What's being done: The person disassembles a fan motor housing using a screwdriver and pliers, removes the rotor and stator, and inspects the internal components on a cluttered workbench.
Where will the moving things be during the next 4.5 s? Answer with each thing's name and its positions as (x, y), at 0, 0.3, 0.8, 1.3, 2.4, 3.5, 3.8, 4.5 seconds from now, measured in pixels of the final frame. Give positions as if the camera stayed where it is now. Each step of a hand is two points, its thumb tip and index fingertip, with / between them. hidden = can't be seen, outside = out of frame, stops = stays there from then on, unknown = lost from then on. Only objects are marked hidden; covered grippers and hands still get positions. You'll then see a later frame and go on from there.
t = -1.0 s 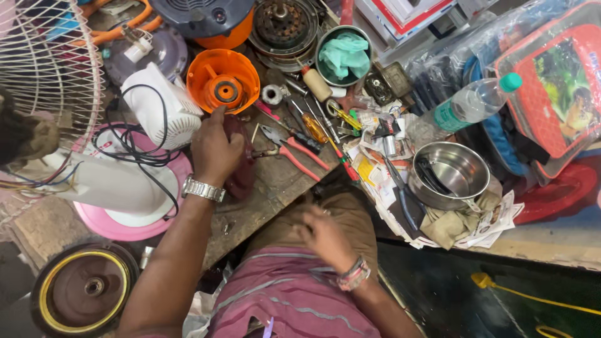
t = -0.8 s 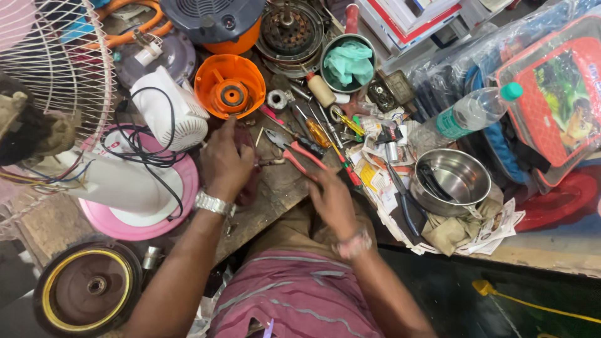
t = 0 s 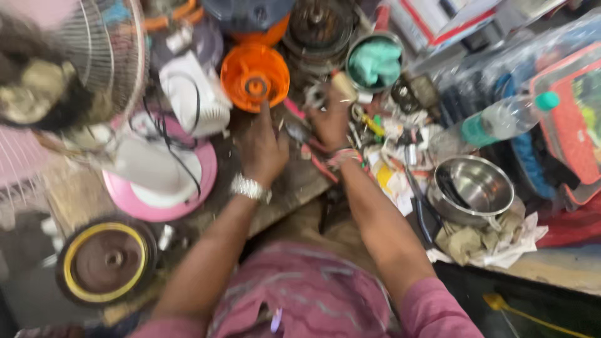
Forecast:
orange plastic housing: (254, 77) (254, 77) (254, 77) (254, 77) (252, 77) (266, 83) (275, 75) (263, 78)
maroon motor housing with stator: (263, 150) (270, 161) (264, 155) (270, 159) (264, 137) (261, 142) hidden hidden
silver metal bushing: (316, 98) (342, 147) hidden hidden (311, 96) stops
left hand: (280, 132)/(262, 95) (272, 125)/(255, 88) (257, 129)/(241, 99) (263, 134)/(246, 103) (272, 147)/(256, 112) (272, 147)/(259, 115) (273, 149)/(260, 115) (274, 144)/(258, 109)
right hand: (307, 106)/(322, 82) (352, 137)/(356, 126) (329, 133)/(345, 112) (338, 146)/(350, 131) (275, 115)/(276, 94) (290, 106)/(290, 97) (302, 101)/(304, 93) (292, 112)/(299, 93)

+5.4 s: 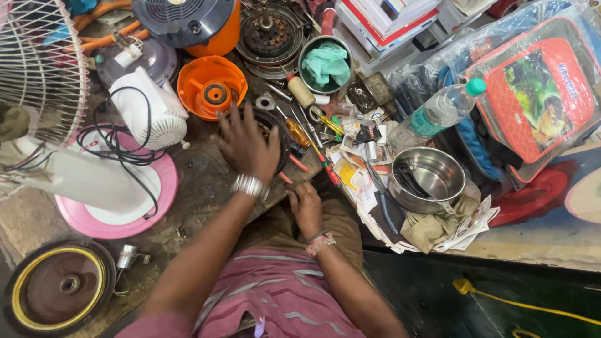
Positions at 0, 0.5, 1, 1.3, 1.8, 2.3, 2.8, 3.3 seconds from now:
maroon motor housing with stator: (267, 143) (253, 145) stops
left hand: (276, 133)/(249, 109) (278, 210)/(262, 177) (279, 210)/(264, 177) (276, 211)/(261, 178) (285, 211)/(270, 177) (286, 210)/(272, 176) (284, 210)/(268, 177) (280, 210)/(263, 178)
right hand: (289, 192)/(289, 187) (289, 198)/(292, 183) (269, 199)/(269, 185) (271, 196)/(271, 179) (262, 205)/(264, 186) (259, 213)/(262, 193) (265, 216)/(267, 194) (268, 214)/(272, 192)

